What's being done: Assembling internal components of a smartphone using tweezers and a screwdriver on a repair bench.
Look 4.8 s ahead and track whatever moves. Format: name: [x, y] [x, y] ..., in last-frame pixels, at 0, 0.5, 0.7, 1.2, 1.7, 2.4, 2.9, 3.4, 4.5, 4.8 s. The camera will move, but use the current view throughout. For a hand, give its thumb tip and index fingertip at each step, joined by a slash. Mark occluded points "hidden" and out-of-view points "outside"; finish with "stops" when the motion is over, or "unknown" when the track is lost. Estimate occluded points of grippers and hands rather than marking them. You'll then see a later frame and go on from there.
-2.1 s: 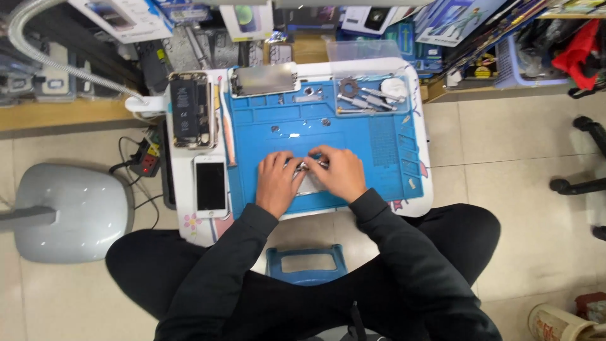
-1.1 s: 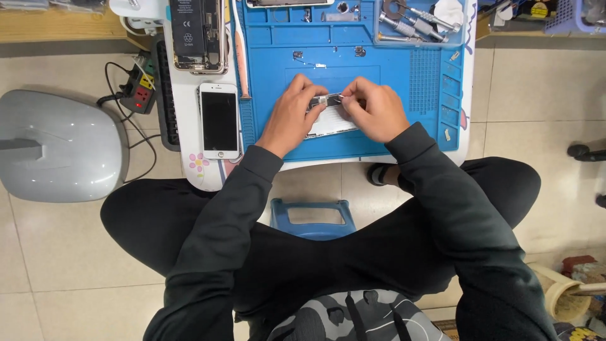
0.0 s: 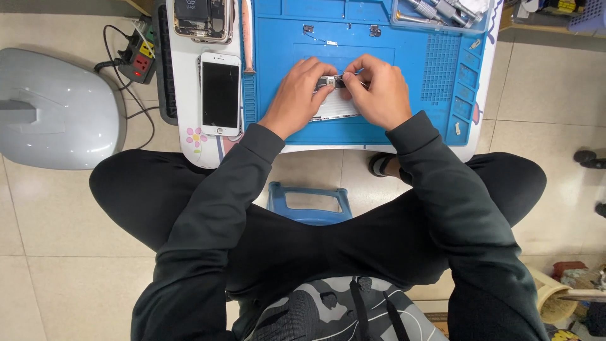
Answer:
opened phone housing with logic board: [331, 99] [331, 99] [330, 99] [337, 100] [347, 101] [345, 109] [343, 109] [351, 107] [346, 94] [347, 92]
curved metal tweezers: hidden hidden hidden [351, 72] [354, 69] [350, 73] [369, 38] [516, 46] [432, 63] [431, 59]
left hand: [332, 86]/[335, 76] [333, 87]/[336, 76] [333, 87]/[336, 74] [333, 93]/[328, 62] [335, 95]/[334, 62] [337, 97]/[331, 34] [338, 99]/[332, 50] [340, 96]/[343, 88] [330, 86]/[334, 72] [332, 83]/[337, 66]
right hand: [349, 75]/[348, 81] [343, 73]/[346, 78] [342, 78]/[346, 83] [334, 75]/[350, 91] [342, 76]/[345, 81] [338, 81]/[351, 90] [377, 36]/[378, 39] [507, 45]/[501, 63] [447, 35]/[442, 40] [460, 12]/[467, 10]

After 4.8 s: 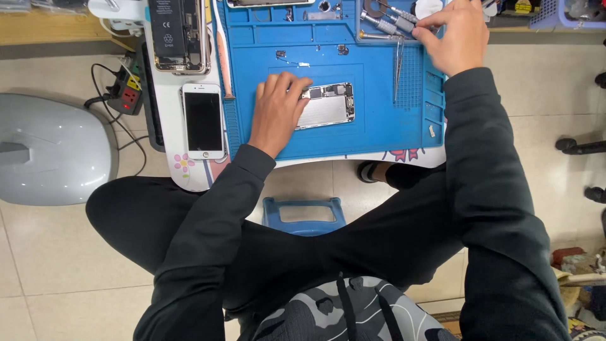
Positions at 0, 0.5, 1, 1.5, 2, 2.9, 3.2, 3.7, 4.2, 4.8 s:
silver precision screwdriver: [405, 16] [438, 13] [389, 59] [328, 74] [325, 70] [321, 73] [319, 76] [310, 84] stops
left hand: [306, 99]/[308, 84] [302, 100]/[301, 90] [292, 99]/[301, 95] [302, 106]/[305, 95] [318, 137]/[309, 97] [306, 125]/[307, 108] [307, 124]/[307, 106] [305, 124]/[308, 104] [321, 128]/[307, 92] [317, 126]/[308, 91]
right hand: [416, 24]/[423, 21] [429, 9]/[432, 13] [374, 65]/[379, 65] [321, 80]/[319, 77] [317, 79]/[317, 74] [315, 79]/[316, 73] [309, 78]/[317, 79] [306, 71]/[319, 71] [311, 67]/[299, 62] [317, 70]/[310, 64]

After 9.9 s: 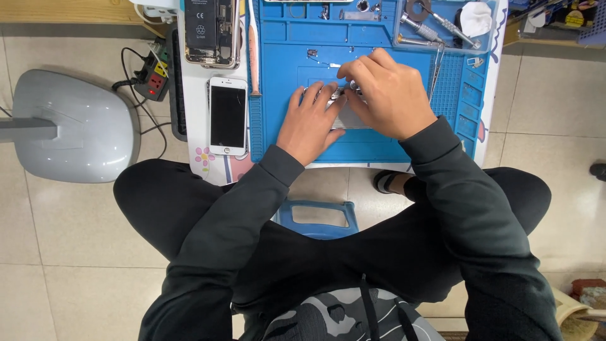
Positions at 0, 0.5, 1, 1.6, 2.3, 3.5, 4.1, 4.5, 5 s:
silver precision screwdriver: [353, 86] [352, 84] [354, 84] [349, 86] [348, 84] [355, 82] [467, 26] [449, 25] [463, 30]
right hand: [350, 83]/[348, 76] [347, 83]/[344, 71] [343, 78]/[348, 69] [350, 77]/[353, 80] [345, 76]/[350, 75] [352, 78]/[357, 70] [464, 14]/[485, 16] [445, 25]/[455, 22] [427, 76]/[435, 52]

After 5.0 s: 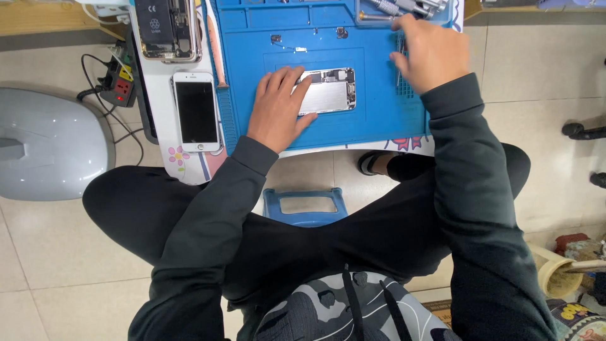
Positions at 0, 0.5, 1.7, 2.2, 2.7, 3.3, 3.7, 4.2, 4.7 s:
curved metal tweezers: [401, 57] [377, 71] [328, 60] [331, 60] [339, 65] [405, 45] [419, 95] [423, 89] [414, 84]
left hand: [315, 113]/[309, 79] [315, 113]/[310, 81] [316, 114]/[309, 83] [315, 113]/[309, 81] [306, 88]/[307, 76] [310, 78]/[314, 74] [325, 84]/[331, 81] [321, 86]/[321, 85] [315, 80]/[318, 76]
right hand: [392, 51]/[398, 26] [381, 68]/[376, 65] [320, 65]/[326, 75] [322, 64]/[323, 71] [321, 68]/[323, 80] [389, 51]/[392, 56] [386, 80]/[385, 72] [376, 75]/[384, 69] [371, 67]/[371, 59]

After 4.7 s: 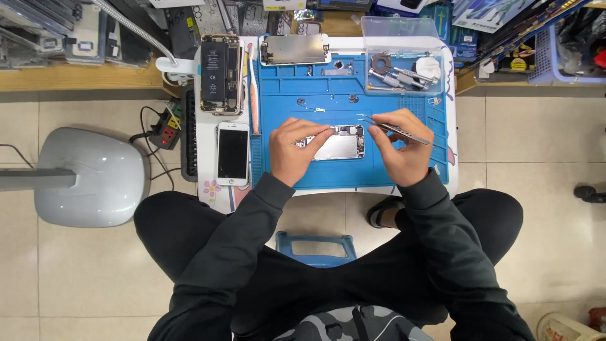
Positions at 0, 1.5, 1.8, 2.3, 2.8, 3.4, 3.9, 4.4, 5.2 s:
curved metal tweezers: [398, 132] [384, 148] [376, 154] [367, 157] [367, 165] [362, 169] [364, 169] [363, 168] [390, 144]
left hand: [329, 130]/[332, 127] [322, 126]/[323, 123] [326, 130]/[328, 127] [330, 132]/[332, 130] [330, 134]/[333, 131] [331, 134]/[333, 133] [331, 135]/[334, 135] [331, 137]/[335, 136] [336, 145]/[339, 138]
right hand: [373, 123]/[373, 117] [356, 138]/[356, 135] [353, 142]/[348, 141] [348, 144]/[342, 143] [349, 146]/[340, 147] [351, 147]/[338, 149] [350, 148]/[338, 150] [351, 147]/[334, 150] [362, 135]/[362, 134]

